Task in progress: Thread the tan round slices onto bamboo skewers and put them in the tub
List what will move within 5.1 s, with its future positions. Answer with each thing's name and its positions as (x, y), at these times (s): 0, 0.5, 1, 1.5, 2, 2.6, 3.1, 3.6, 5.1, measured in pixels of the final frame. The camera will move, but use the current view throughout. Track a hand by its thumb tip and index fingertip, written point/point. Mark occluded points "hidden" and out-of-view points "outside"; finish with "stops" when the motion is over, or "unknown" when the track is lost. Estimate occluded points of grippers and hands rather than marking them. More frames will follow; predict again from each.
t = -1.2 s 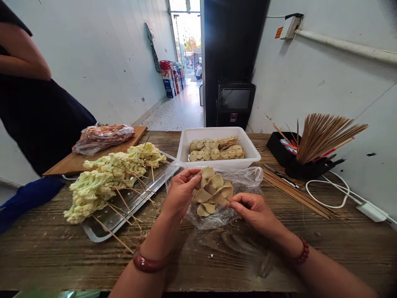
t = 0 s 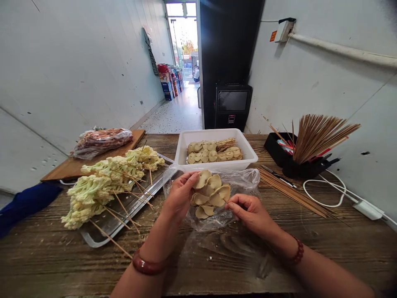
bamboo skewer with tan slices: (218, 196) (217, 196) (217, 196) (216, 195) (214, 196) (217, 189) (217, 187) (217, 190) (215, 198)
tan round slice: (202, 179) (201, 178) (201, 178) (202, 178) (201, 177) (204, 169) (205, 169) (204, 170) (201, 174)
left hand: (201, 174)/(204, 175) (205, 179)/(207, 178) (205, 181)/(206, 177) (204, 178)/(206, 177) (202, 176)/(204, 176) (202, 175)/(210, 172) (217, 182)/(216, 179) (215, 180)/(214, 178) (201, 173)/(203, 172)
right hand: (226, 204)/(226, 213) (226, 203)/(225, 213) (227, 202)/(225, 212) (225, 204)/(225, 212) (226, 206)/(227, 216) (228, 199)/(227, 209) (226, 201)/(226, 212) (223, 206)/(225, 217) (222, 209)/(226, 221)

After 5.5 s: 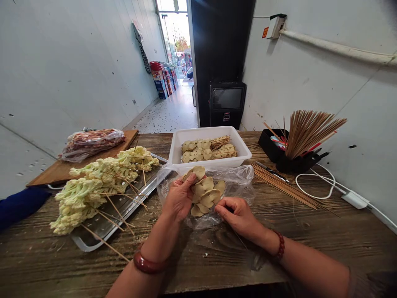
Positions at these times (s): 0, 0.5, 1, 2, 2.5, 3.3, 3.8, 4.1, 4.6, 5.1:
bamboo skewer with tan slices: (209, 196) (210, 195) (212, 192) (214, 189) (215, 189) (214, 192) (212, 197) (212, 197) (206, 193) (207, 185)
tan round slice: (195, 174) (197, 175) (199, 171) (202, 169) (202, 167) (200, 170) (197, 175) (198, 176) (192, 173) (194, 165)
left hand: (199, 174)/(199, 173) (200, 174)/(201, 173) (201, 176)/(201, 172) (218, 186)/(210, 175) (220, 188)/(213, 177) (213, 182)/(209, 173) (198, 175)/(197, 171) (201, 176)/(200, 175) (197, 174)/(194, 172) (207, 180)/(203, 170)
right hand: (217, 208)/(221, 218) (218, 205)/(221, 216) (219, 202)/(222, 213) (219, 199)/(222, 210) (219, 198)/(222, 209) (219, 201)/(221, 212) (217, 205)/(221, 216) (217, 205)/(222, 216) (216, 207)/(218, 215) (218, 203)/(220, 212)

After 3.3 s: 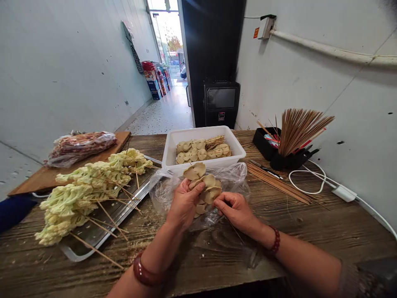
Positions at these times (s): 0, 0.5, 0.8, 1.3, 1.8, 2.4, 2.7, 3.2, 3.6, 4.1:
bamboo skewer with tan slices: (209, 193) (208, 198) (207, 198) (201, 194) (202, 186) (203, 186) (202, 187) (201, 189) (201, 192) (200, 194)
tan round slice: (195, 171) (191, 176) (193, 177) (187, 175) (188, 166) (189, 166) (188, 167) (187, 169) (185, 171) (185, 173)
left hand: (208, 183)/(204, 174) (193, 176)/(191, 172) (195, 177)/(195, 176) (191, 175)/(188, 174) (202, 181)/(197, 171) (209, 185)/(202, 177) (196, 177)/(193, 170) (198, 179)/(193, 170) (190, 174)/(189, 168) (189, 174)/(188, 172)

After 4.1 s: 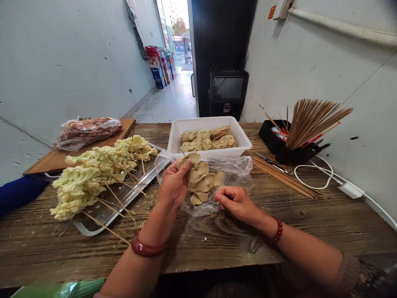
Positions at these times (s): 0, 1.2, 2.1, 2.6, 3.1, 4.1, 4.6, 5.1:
bamboo skewer with tan slices: (204, 181) (221, 165) (220, 170) (220, 170) (219, 170) (218, 174) (210, 185) (209, 187)
tan round slice: (189, 161) (208, 150) (206, 154) (206, 154) (205, 155) (202, 159) (194, 171) (193, 173)
tan round slice: hidden (201, 180) (191, 168) (190, 167) (185, 163) (181, 162) (178, 158) (176, 158)
left hand: (194, 162)/(193, 159) (194, 195)/(202, 194) (191, 163)/(191, 161) (193, 167)/(191, 159) (190, 163)/(187, 157) (185, 161)/(184, 156) (176, 158)/(176, 155) (177, 159)/(175, 154)
right hand: (215, 196)/(215, 205) (232, 176)/(230, 181) (229, 179)/(228, 184) (230, 179)/(228, 183) (230, 179)/(228, 185) (228, 183)/(227, 188) (221, 192)/(220, 199) (219, 195)/(218, 201)

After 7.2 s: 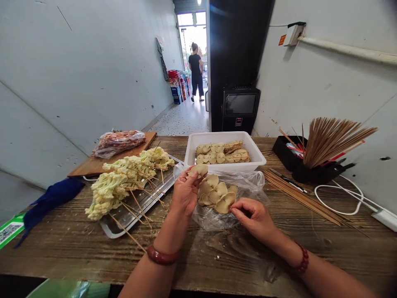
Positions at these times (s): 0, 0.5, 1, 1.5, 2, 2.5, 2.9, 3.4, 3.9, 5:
bamboo skewer with tan slices: (224, 200) (223, 199) (222, 199) (222, 198) (221, 199) (221, 199) (220, 199) (220, 199) (221, 197) (226, 189)
tan round slice: (210, 184) (210, 182) (210, 182) (209, 181) (210, 182) (210, 182) (209, 182) (209, 182) (210, 180) (216, 171)
tan round slice: (199, 171) (200, 171) (201, 171) (202, 171) (203, 174) (205, 174) (204, 173) (204, 174) (205, 174) (209, 163)
left hand: (200, 171)/(195, 167) (199, 172)/(196, 167) (201, 173)/(198, 167) (200, 172)/(197, 168) (201, 172)/(200, 171) (204, 173)/(201, 172) (202, 173)/(199, 170) (203, 173)/(201, 171) (203, 172)/(202, 170) (207, 171)/(216, 172)
right hand: (232, 209)/(232, 216) (231, 207)/(230, 214) (230, 207)/(229, 213) (230, 207)/(228, 213) (229, 208)/(227, 214) (228, 208)/(227, 215) (229, 208)/(226, 214) (229, 208)/(227, 214) (229, 205)/(228, 213) (236, 199)/(232, 203)

